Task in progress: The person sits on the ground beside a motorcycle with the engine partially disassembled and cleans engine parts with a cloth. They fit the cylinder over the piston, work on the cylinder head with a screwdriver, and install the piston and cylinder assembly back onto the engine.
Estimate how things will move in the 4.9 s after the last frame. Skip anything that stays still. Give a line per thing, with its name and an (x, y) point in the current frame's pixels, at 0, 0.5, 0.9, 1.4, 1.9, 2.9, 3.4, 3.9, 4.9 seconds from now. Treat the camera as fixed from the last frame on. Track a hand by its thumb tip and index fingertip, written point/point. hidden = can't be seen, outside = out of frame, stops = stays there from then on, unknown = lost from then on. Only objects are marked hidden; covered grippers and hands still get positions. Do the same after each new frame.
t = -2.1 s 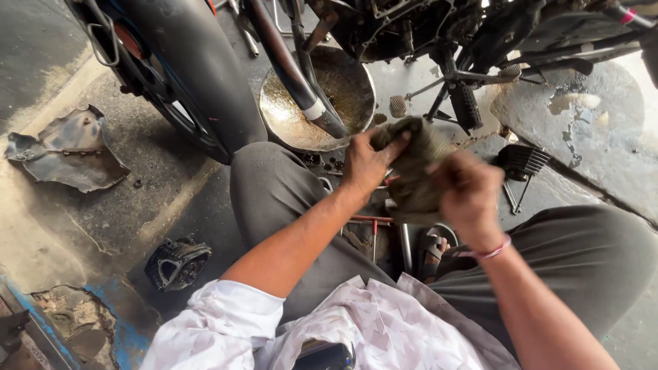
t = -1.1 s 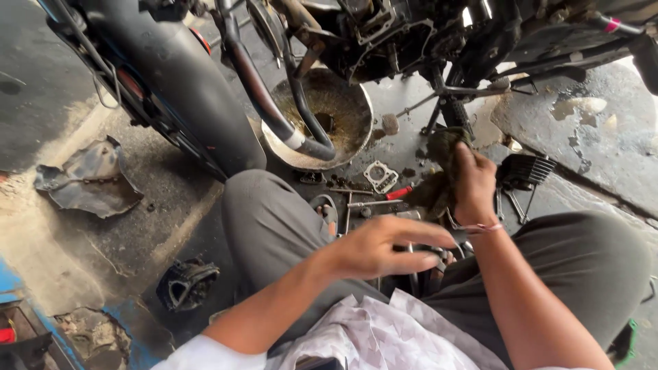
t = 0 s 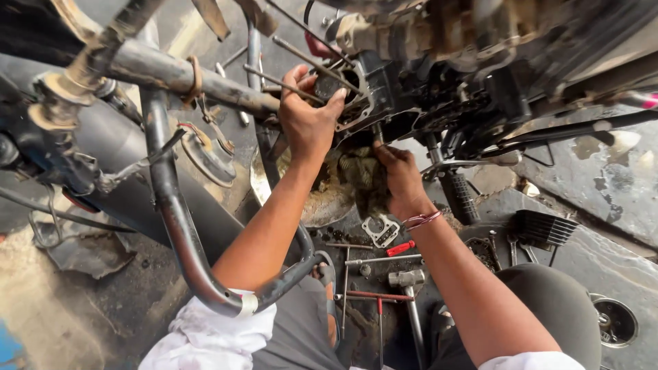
round metal piston: (329, 87) (322, 68) (324, 73) (326, 77) (329, 75) stops
steel crankshaft: (377, 134) (372, 129) (367, 134) (356, 140) (351, 143) (346, 146) (348, 146) stops
left hand: (344, 91)/(309, 66) (336, 76)/(296, 50) (338, 77)/(313, 59) (342, 91)/(318, 64) (344, 83)/(318, 61) (341, 86)/(309, 77) (341, 87)/(305, 71) (337, 88)/(303, 72) (341, 84)/(318, 64)
right hand: (378, 141)/(367, 152) (381, 132)/(373, 135) (384, 133)/(377, 140) (375, 139)/(373, 141) stops

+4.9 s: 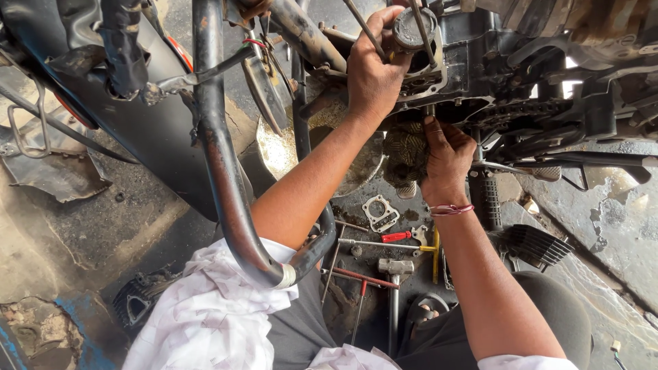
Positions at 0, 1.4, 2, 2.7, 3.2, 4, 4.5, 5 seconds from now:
dirty olive-green cloth: (406, 151) (407, 152) (403, 155) (406, 149) (391, 151) (401, 140) stops
round metal piston: (413, 29) (400, 30) (411, 37) (409, 41) (413, 43) (414, 47) (413, 44) (391, 35)
left hand: (420, 43)/(404, 11) (412, 49)/(393, 15) (420, 54)/(411, 20) (420, 63)/(407, 19) (414, 68)/(407, 18) (413, 64)/(409, 20) (410, 66)/(405, 21) (401, 57)/(394, 18)
right hand: (429, 118)/(424, 120) (442, 113)/(431, 120) (442, 116)/(428, 126) (437, 116)/(428, 136) (425, 123)/(428, 126) (432, 111)/(419, 130) (428, 112)/(421, 123) (419, 114)/(431, 115)

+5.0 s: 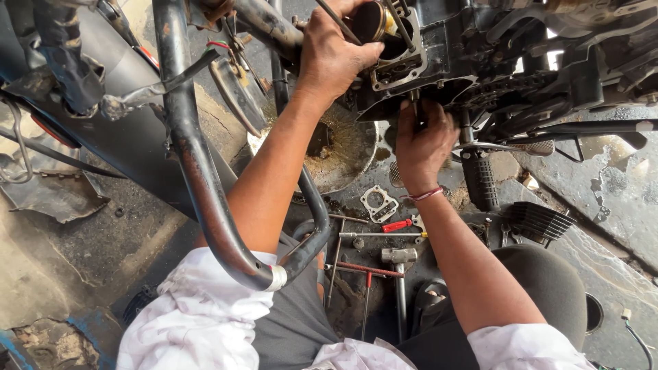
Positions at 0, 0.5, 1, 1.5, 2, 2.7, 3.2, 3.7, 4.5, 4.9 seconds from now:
round metal piston: (370, 22) (379, 10) (375, 12) (380, 9) (379, 14) (389, 16) stops
left hand: (382, 45)/(372, 4) (387, 32)/outside (394, 34)/outside (401, 27)/(388, 4) (397, 25)/(383, 5) (393, 27)/(384, 8) (392, 26)/(376, 7) (394, 28)/(374, 3) (390, 29)/(372, 6) (389, 32)/(370, 3)
right hand: (407, 102)/(421, 102) (417, 92)/(414, 110) (418, 92)/(411, 114) (415, 94)/(409, 116) (413, 98)/(413, 106) (409, 104)/(415, 109) (411, 104)/(417, 117) (410, 105)/(416, 117) (410, 106)/(415, 118) (411, 106)/(419, 122)

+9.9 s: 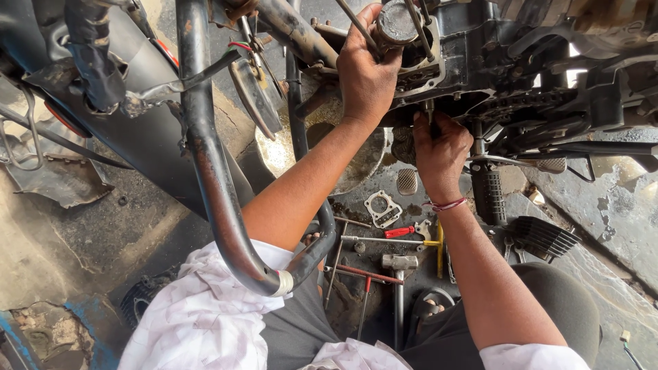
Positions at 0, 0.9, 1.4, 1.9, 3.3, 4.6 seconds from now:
dirty olive-green cloth: (404, 145) (406, 146) (406, 148) (404, 165) (429, 10) (425, 123)
round metal piston: (397, 24) (398, 24) (397, 21) (391, 20) (401, 23) (420, 18)
left hand: (403, 42)/(383, 4) (408, 44)/(387, 10) (408, 41)/(388, 8) (400, 42)/(388, 8) (409, 48)/(411, 4) (385, 57)/outside
right hand: (419, 113)/(425, 128) (422, 113)/(426, 127) (422, 112)/(425, 117) (421, 121)/(424, 148) (443, 44)/outside (435, 146)/(438, 107)

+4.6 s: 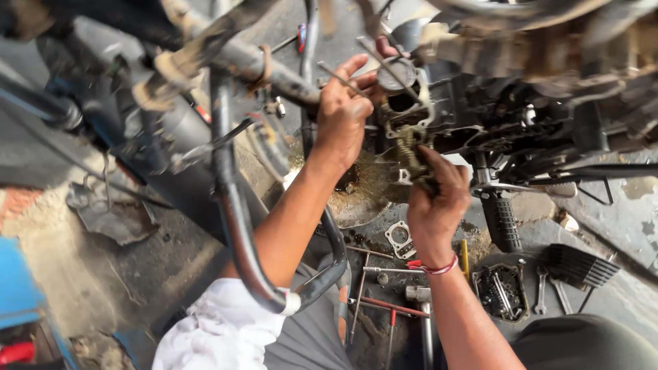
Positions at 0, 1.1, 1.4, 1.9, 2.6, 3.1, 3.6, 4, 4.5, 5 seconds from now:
dirty olive-green cloth: (409, 162) (361, 71) (390, 75) (373, 71) (454, 312) (432, 281) stops
round metal piston: (396, 76) hidden hidden hidden (412, 76) (408, 71) (409, 69) (413, 71) (403, 71) (413, 66)
left hand: (369, 110)/(365, 60) (364, 81)/(354, 39) (356, 82)/(346, 46) (350, 75)/(339, 43) (388, 99)/(383, 51) (391, 88)/(378, 51) (388, 92)/(377, 48) (396, 91)/(383, 47) (412, 85)/(380, 56) (411, 87)/(385, 53)
right hand: (421, 183)/(419, 148) (388, 79)/(367, 66) (413, 96)/(380, 58) (399, 100)/(383, 84) (458, 293)/(453, 274) (438, 285)/(432, 262) (441, 288)/(429, 265) (441, 288)/(430, 265) (442, 287)/(431, 265) (437, 284)/(431, 267)

